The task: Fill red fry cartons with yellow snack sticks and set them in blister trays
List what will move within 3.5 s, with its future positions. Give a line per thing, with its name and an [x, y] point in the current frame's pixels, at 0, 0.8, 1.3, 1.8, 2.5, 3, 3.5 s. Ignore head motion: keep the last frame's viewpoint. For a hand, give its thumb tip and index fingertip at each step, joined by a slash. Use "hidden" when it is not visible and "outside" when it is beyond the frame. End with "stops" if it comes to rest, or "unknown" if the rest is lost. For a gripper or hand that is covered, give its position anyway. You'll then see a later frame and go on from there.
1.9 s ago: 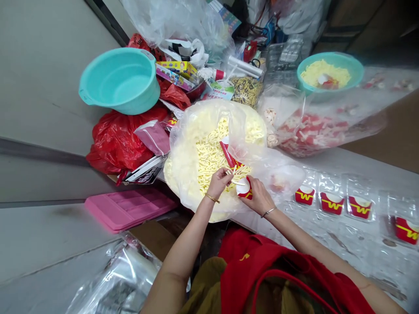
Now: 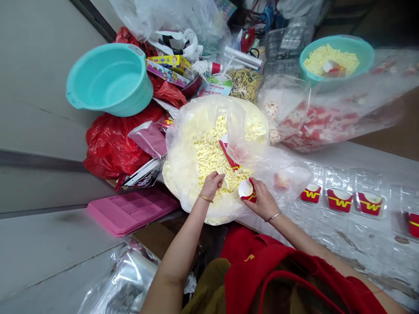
red fry carton: [247, 191] [243, 191] [246, 191] [249, 192] [245, 187] [252, 192] [335, 197]
left hand: [225, 174]/[218, 179] [240, 188]/[233, 193] [244, 189]/[243, 189] [235, 177]/[235, 173] [235, 183]/[229, 186] [254, 195]/[251, 198] [335, 211]/[339, 206]
right hand: [244, 198]/[249, 178] [239, 199]/[243, 180] [242, 199]/[246, 181] [245, 200]/[251, 181] [243, 196]/[247, 177] [247, 199]/[250, 182] [324, 205]/[337, 189]

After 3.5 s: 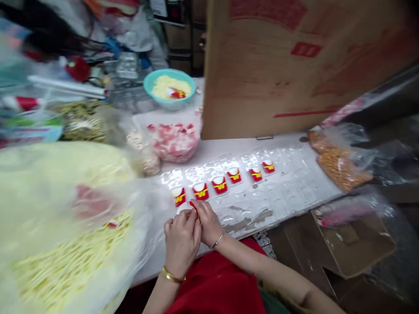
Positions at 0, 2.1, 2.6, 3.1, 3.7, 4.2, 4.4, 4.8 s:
red fry carton: hidden hidden hidden hidden [40, 245] [114, 271] [114, 274] [101, 271]
stack of red fry cartons: [95, 206] [95, 206] [106, 211] [91, 227] outside [75, 236] stops
large clear bag of yellow snack sticks: [72, 227] [72, 227] [43, 260] outside stops
left hand: [195, 221]/[199, 213] [96, 243]/[92, 244] [79, 215]/[65, 214] [53, 233]/[47, 233] outside [74, 305]/[77, 290] [76, 289]/[73, 291] [32, 301]/[37, 300]
right hand: [192, 219]/[190, 201] [203, 247]/[200, 247] [104, 187]/[116, 159] [64, 253]/[77, 229] [24, 272]/[36, 231] [110, 292]/[114, 254] [108, 296]/[112, 257] [99, 289]/[99, 252]

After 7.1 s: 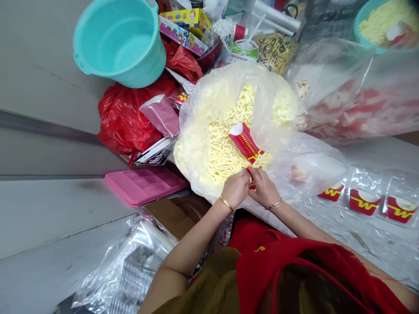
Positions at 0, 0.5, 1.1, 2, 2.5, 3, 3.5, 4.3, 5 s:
red fry carton: [250, 179] [253, 178] [247, 171] [256, 176] [258, 175] [259, 177] [350, 188] outside outside
left hand: [248, 181]/[248, 185] [226, 167]/[226, 167] [241, 169]/[235, 171] [227, 166]/[229, 164] [238, 160]/[238, 161] [259, 182]/[260, 176] [351, 202]/[356, 195] outside outside
right hand: [246, 186]/[248, 168] [250, 186]/[257, 166] [243, 178]/[248, 158] [252, 184]/[260, 166] [254, 182]/[262, 164] [254, 183]/[259, 164] [333, 197]/[357, 178] outside outside

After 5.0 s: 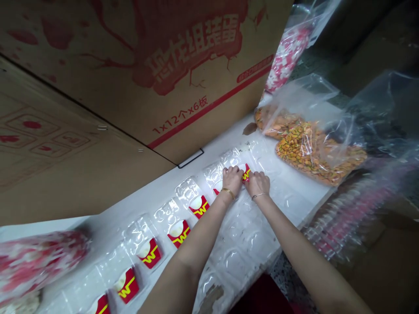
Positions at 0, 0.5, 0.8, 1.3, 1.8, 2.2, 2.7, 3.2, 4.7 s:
left hand: [242, 176]/[243, 176] [192, 238]/[195, 229] outside outside outside outside outside outside outside

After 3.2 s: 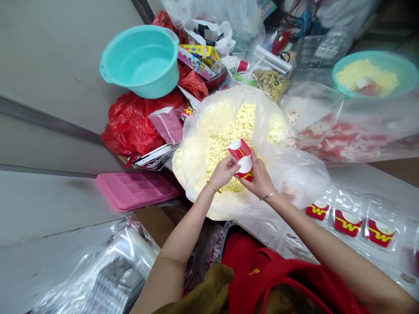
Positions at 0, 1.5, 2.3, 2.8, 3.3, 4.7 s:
red fry carton: [245, 168] [244, 182] [252, 187] [245, 180] [246, 184] [249, 185]
left hand: [235, 162]/[234, 163] [239, 178]/[237, 180] [228, 165]/[223, 165] [233, 171]/[231, 172] [243, 182]/[244, 185] [243, 186]/[247, 180]
right hand: [240, 178]/[252, 154] [241, 189]/[245, 170] [248, 195]/[256, 176] [241, 188]/[249, 169] [243, 192]/[246, 173] [244, 192]/[249, 172]

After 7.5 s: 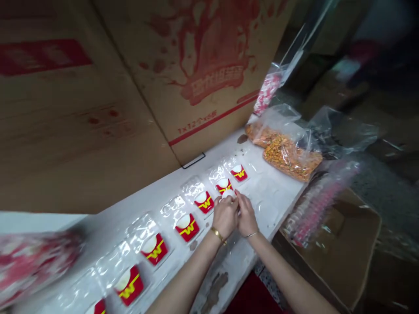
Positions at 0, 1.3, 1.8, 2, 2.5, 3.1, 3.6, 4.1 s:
red fry carton: [230, 197] [257, 164] hidden hidden hidden hidden hidden hidden
left hand: [235, 206]/[240, 205] [224, 218]/[227, 209] unknown

